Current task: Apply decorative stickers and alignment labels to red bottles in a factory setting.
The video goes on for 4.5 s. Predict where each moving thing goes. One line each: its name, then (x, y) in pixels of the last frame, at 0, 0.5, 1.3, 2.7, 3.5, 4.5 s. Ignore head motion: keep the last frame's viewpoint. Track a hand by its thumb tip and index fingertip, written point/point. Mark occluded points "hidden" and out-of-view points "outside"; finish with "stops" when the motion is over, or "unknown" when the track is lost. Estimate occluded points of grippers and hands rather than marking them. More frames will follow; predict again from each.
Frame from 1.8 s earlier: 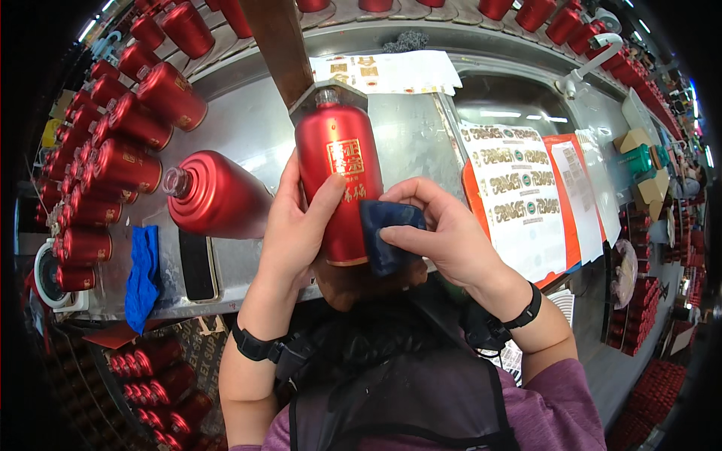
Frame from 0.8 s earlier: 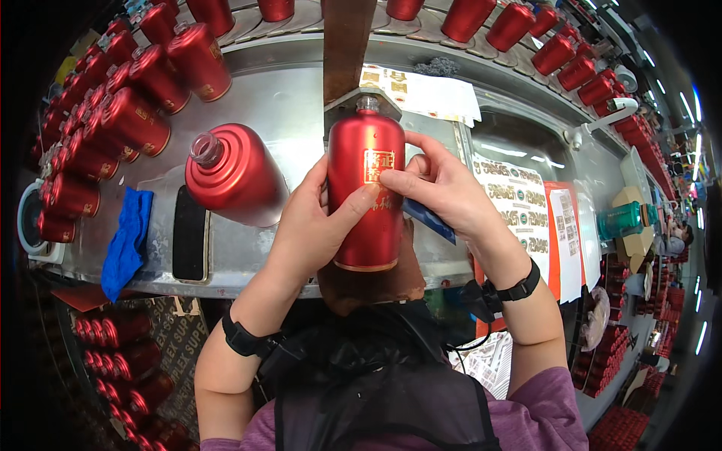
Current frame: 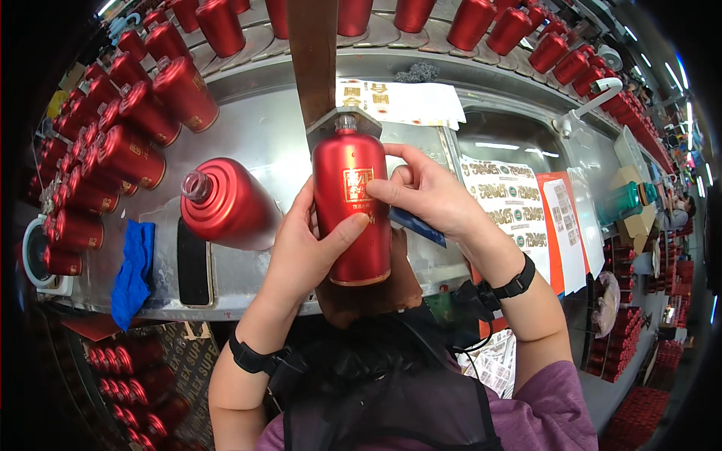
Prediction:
red bottle with gold lettering: (352, 205) (352, 203) (355, 197) (368, 201) (229, 378) (165, 367)
dark blue squeegee card: (419, 227) (422, 186) (349, 225) (438, 142) (548, 157) (500, 163)
left hand: (363, 217)/(337, 171) (364, 218)/(337, 172) (380, 270)/(311, 181) (358, 205)/(338, 171) (267, 427)/(195, 310) (173, 353)/(156, 378)
right hand: (367, 191)/(379, 158) (397, 148)/(394, 130) (383, 235)/(355, 224) (412, 169)/(401, 148) (549, 158)/(547, 138) (505, 167)/(512, 145)

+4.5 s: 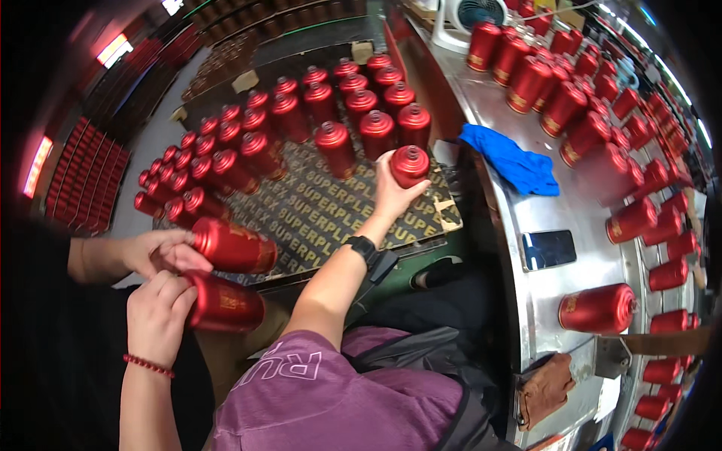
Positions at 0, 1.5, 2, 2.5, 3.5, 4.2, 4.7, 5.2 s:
red bottle with gold lettering: (408, 168) (386, 165) (394, 169) (378, 188) (394, 185) stops
red bottle with gold lettering: (597, 309) (597, 309) (597, 309) (597, 309) (597, 309) (597, 309) (602, 318) (524, 369)
dark blue squeegee card: (604, 444) (590, 438) (592, 427) (596, 416) (594, 420) (626, 370) (613, 368) (589, 413)
left hand: (425, 183)/(393, 152) (409, 192)/(379, 159) (417, 190)/(383, 157) (371, 183)/(372, 169) (393, 222)/(400, 186) (356, 216)/(417, 288) (442, 213)/(501, 282) (463, 404)/(526, 346)
right hand: (606, 446)/(609, 447) (591, 440)/(614, 424) (594, 427)/(617, 408) (601, 416)/(620, 397) (599, 417)/(615, 401) (645, 326)/(636, 332) (622, 330)/(629, 324) (593, 373)/(595, 363)

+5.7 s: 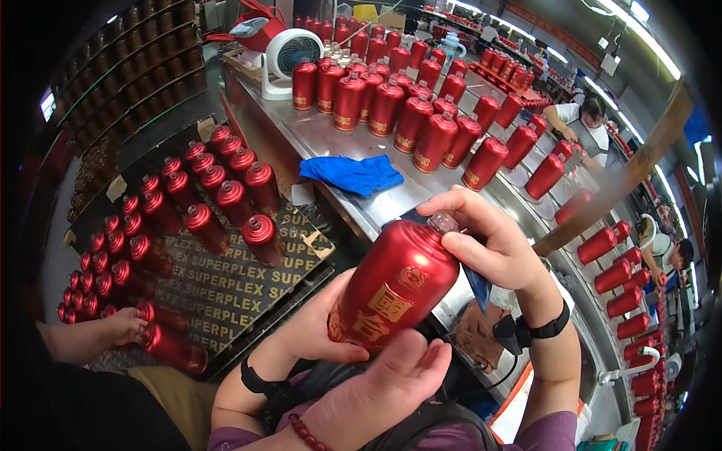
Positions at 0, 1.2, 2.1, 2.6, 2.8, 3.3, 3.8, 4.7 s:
red bottle with gold lettering: (395, 288) (258, 179) (217, 215) (216, 211) (218, 214) (215, 223) (244, 229) (247, 277)
dark blue squeegee card: (478, 285) (401, 193) (326, 189) (318, 191) (316, 190) (312, 192) (324, 201) (338, 228)
left hand: (377, 356)/(385, 272) (306, 326)/(302, 321) (240, 321)/(265, 315) (237, 312)/(264, 304) (235, 312)/(264, 305) (249, 320)/(265, 313) (187, 223)/(289, 232) (79, 369)/(116, 333)
right hand: (444, 239)/(424, 210) (303, 91)/(280, 84) (240, 131)/(230, 136) (234, 135)/(225, 141) (232, 136)/(224, 139) (225, 136)/(215, 137) (246, 147)/(226, 137) (248, 166)/(224, 150)

